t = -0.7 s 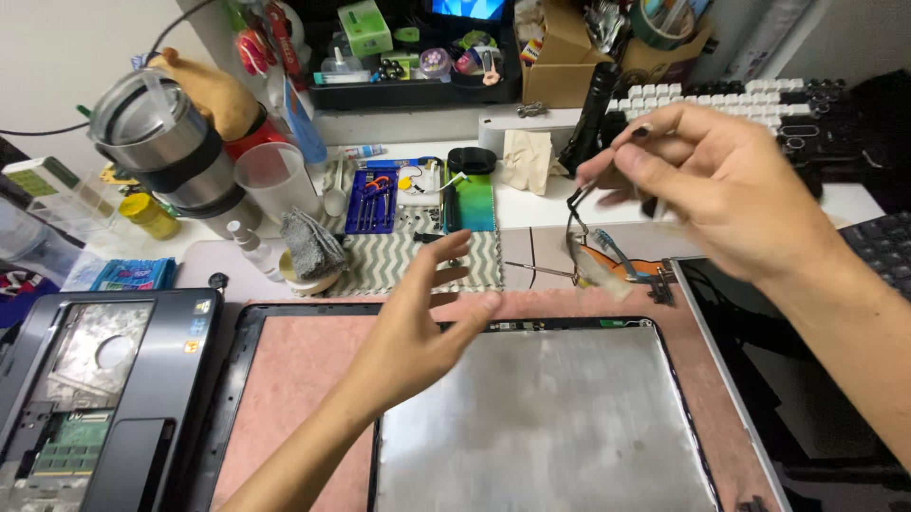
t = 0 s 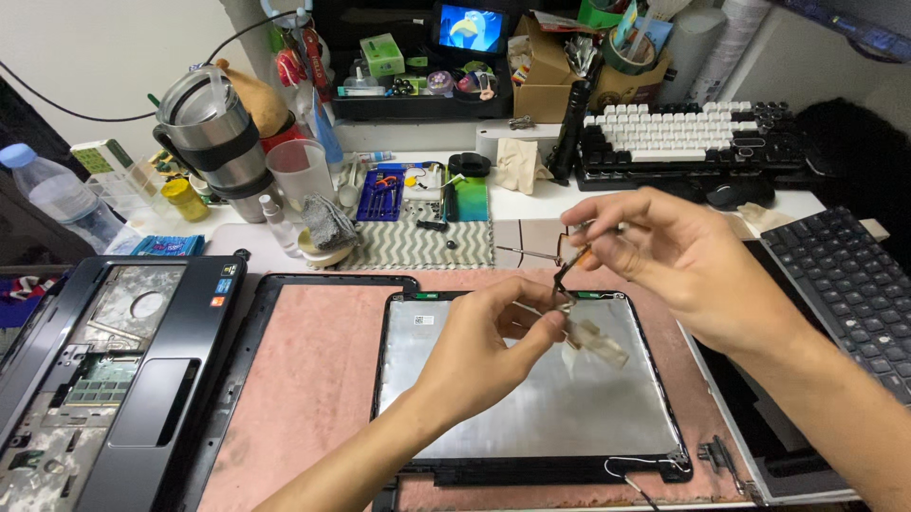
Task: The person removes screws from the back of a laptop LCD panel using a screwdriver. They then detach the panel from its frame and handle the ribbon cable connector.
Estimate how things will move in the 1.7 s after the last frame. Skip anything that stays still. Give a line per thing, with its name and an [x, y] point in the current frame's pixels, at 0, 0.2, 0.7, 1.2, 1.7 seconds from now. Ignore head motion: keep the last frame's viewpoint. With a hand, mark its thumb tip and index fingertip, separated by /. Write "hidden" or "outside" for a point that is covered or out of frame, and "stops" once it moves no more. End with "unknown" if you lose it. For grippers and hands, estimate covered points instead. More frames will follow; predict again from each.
display ribbon cable with beige tape: [567, 292] [557, 291] [564, 305] [536, 293] [545, 318]
left hand: [561, 323]/[566, 316] [531, 305]/[545, 301] [534, 323]/[549, 325] [501, 286]/[514, 268] [511, 294]/[536, 290]
right hand: [597, 252]/[590, 246] [612, 296]/[606, 290] [658, 272]/[648, 270] [613, 350]/[603, 353] [606, 306]/[585, 271]

